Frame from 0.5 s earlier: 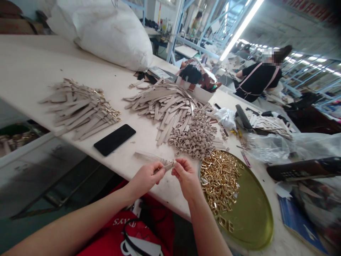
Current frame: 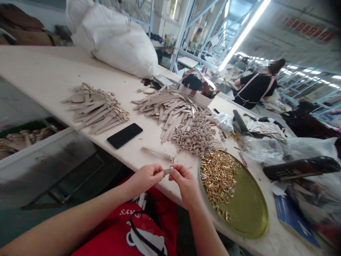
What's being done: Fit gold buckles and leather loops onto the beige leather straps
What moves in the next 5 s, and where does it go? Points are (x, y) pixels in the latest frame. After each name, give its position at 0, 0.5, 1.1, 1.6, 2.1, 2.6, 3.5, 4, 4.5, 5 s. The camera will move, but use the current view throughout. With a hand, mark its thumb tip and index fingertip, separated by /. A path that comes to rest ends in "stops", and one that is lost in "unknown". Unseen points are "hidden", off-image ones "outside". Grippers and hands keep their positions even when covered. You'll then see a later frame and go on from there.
beige leather strap: (166, 171) (174, 176) (168, 158) (186, 137) (186, 147) (185, 152) (179, 147) (169, 149) (164, 154) (164, 154)
beige leather strap: hidden hidden hidden hidden hidden hidden hidden (169, 129) (168, 128) (174, 159)
gold buckle: hidden (167, 176) (171, 165) (182, 151) (187, 158) (186, 161) hidden hidden (184, 159) hidden
small beige leather loop: (170, 171) (171, 178) (168, 173) (178, 152) (179, 159) (179, 162) hidden hidden (178, 159) hidden
left hand: (165, 173)/(162, 180) (163, 175)/(164, 172) (166, 171)/(162, 171) (173, 160)/(171, 160) (177, 166)/(175, 168) (174, 170)/(172, 172) (171, 166)/(165, 173) (165, 135)/(164, 135) (173, 127)/(168, 130) (177, 163)/(171, 169)
right hand: (171, 171)/(170, 168) (177, 172)/(168, 176) (169, 169)/(170, 174) (177, 157)/(175, 156) (175, 167)/(173, 168) (175, 169)/(173, 171) (173, 164)/(169, 163) (172, 157)/(172, 155) unknown

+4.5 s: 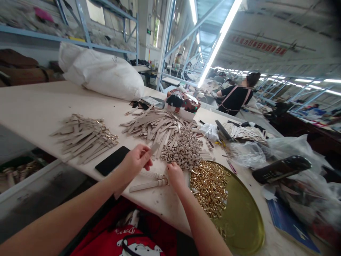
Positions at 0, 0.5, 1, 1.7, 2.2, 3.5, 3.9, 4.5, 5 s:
beige leather strap: (149, 154) (160, 181) (166, 177) (168, 174) (161, 180) (166, 181) (164, 186) (166, 188) (166, 172)
gold buckle: hidden hidden hidden hidden (165, 192) (163, 179) (162, 182) hidden hidden
left hand: (153, 153)/(150, 155) (162, 184)/(158, 192) (166, 177)/(166, 182) (174, 177)/(168, 183) (166, 188)/(162, 191) (166, 183)/(162, 189) (163, 187)/(159, 192) (166, 188)/(164, 191) (167, 172)/(164, 178)

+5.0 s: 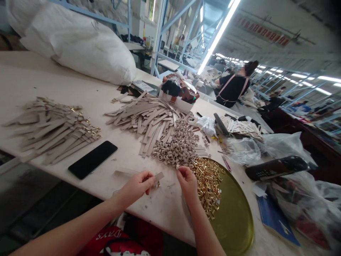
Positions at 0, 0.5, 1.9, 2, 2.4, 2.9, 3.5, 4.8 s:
beige leather strap: (157, 178) (149, 198) (138, 220) (141, 214) (143, 200) (134, 232) outside outside
gold buckle: hidden hidden (146, 193) (147, 191) (152, 194) (157, 201) (156, 220) hidden
small beige leather loop: (177, 167) (160, 185) (157, 194) (157, 195) (155, 203) (152, 206) hidden (147, 220)
left hand: (157, 178)/(154, 184) (155, 187)/(152, 193) (147, 196)/(150, 189) (148, 195)/(148, 188) (150, 194)/(145, 193) (150, 209)/(146, 207) (147, 221)/(148, 215) (147, 222)/(139, 227)
right hand: (177, 171)/(176, 170) (164, 184)/(163, 181) (157, 195)/(150, 193) (165, 192)/(152, 192) (154, 192)/(149, 193) (156, 198)/(156, 202) (148, 215)/(148, 217) (155, 208)/(149, 210)

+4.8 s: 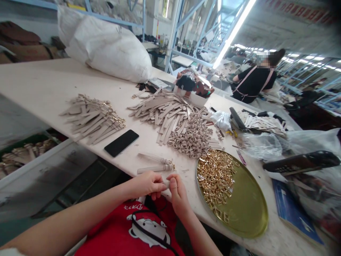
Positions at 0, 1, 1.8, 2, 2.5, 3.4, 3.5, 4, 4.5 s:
beige leather strap: (166, 185) (165, 157) (158, 159) (158, 162) (149, 167) stops
beige leather strap: hidden hidden (169, 130) (165, 131) (132, 198) (164, 167) (170, 166) (168, 171) (166, 168)
small beige leather loop: (168, 185) hidden hidden hidden (166, 169) hidden hidden hidden hidden
small beige leather loop: hidden hidden hidden hidden (178, 151) (174, 164) (176, 162) (169, 170) hidden
left hand: (167, 186)/(161, 191) (167, 169)/(162, 176) (167, 140)/(166, 139) (161, 132)/(160, 134) (153, 159)/(152, 160) (170, 168)/(170, 172) (170, 168)/(169, 175) (168, 171)/(166, 179) (166, 170)/(162, 180)
right hand: (173, 180)/(168, 181) (169, 167)/(164, 168) (169, 153)/(167, 154) (171, 153)/(168, 154) (180, 154)/(178, 154) (178, 162)/(175, 161) (178, 163)/(174, 161) (173, 169)/(169, 167) (188, 177)/(188, 172)

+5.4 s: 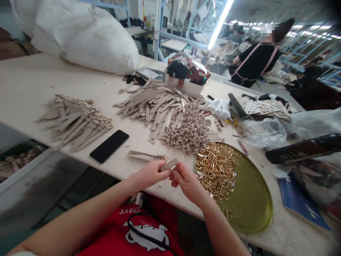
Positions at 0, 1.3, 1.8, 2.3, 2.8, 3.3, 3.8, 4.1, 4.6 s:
beige leather strap: (169, 165) (164, 183) (164, 176) (165, 184) (164, 179) (164, 169) (163, 170) (163, 176) (159, 179)
gold buckle: (172, 175) (159, 183) (156, 176) (157, 183) hidden hidden hidden hidden (157, 184)
small beige leather loop: hidden hidden hidden hidden hidden (193, 151) (170, 167) (169, 174) (163, 177)
left hand: (171, 172)/(170, 175) (157, 190)/(158, 194) (159, 181)/(156, 187) (160, 188)/(153, 193) (163, 186)/(160, 188) (162, 171)/(160, 176) (166, 170)/(160, 176) (164, 180)/(159, 186) (159, 183)/(161, 182)
right hand: (173, 172)/(170, 171) (165, 183)/(165, 184) (166, 177)/(162, 181) (162, 186)/(163, 188) (193, 172)/(189, 172) (193, 152)/(192, 154) (171, 172)/(174, 171) (172, 173)/(172, 173) (165, 176)/(163, 174)

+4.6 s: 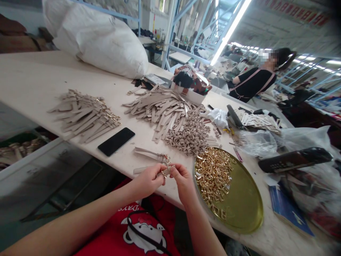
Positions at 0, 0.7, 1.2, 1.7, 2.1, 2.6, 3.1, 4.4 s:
beige leather strap: (165, 171) (165, 169) (164, 176) (164, 187) (163, 183) (159, 174) (148, 165) (146, 167)
gold buckle: (163, 176) (167, 170) (176, 174) (174, 183) (173, 180) hidden hidden (169, 166)
small beige leather loop: (169, 170) (167, 178) (169, 175) (166, 185) (165, 182) hidden hidden hidden
left hand: (165, 174)/(167, 174) (166, 169)/(160, 168) (165, 182)/(165, 180) (166, 187)/(166, 186) (165, 184)/(164, 182) (164, 175)/(158, 182) (156, 137)/(153, 136) (156, 186)/(163, 176)
right hand: (171, 169)/(169, 167) (168, 169)/(166, 171) (169, 175)/(170, 171) (170, 179)/(169, 181) (169, 178)/(166, 180) (165, 171)/(160, 170) (163, 156)/(162, 152) (183, 152)/(182, 151)

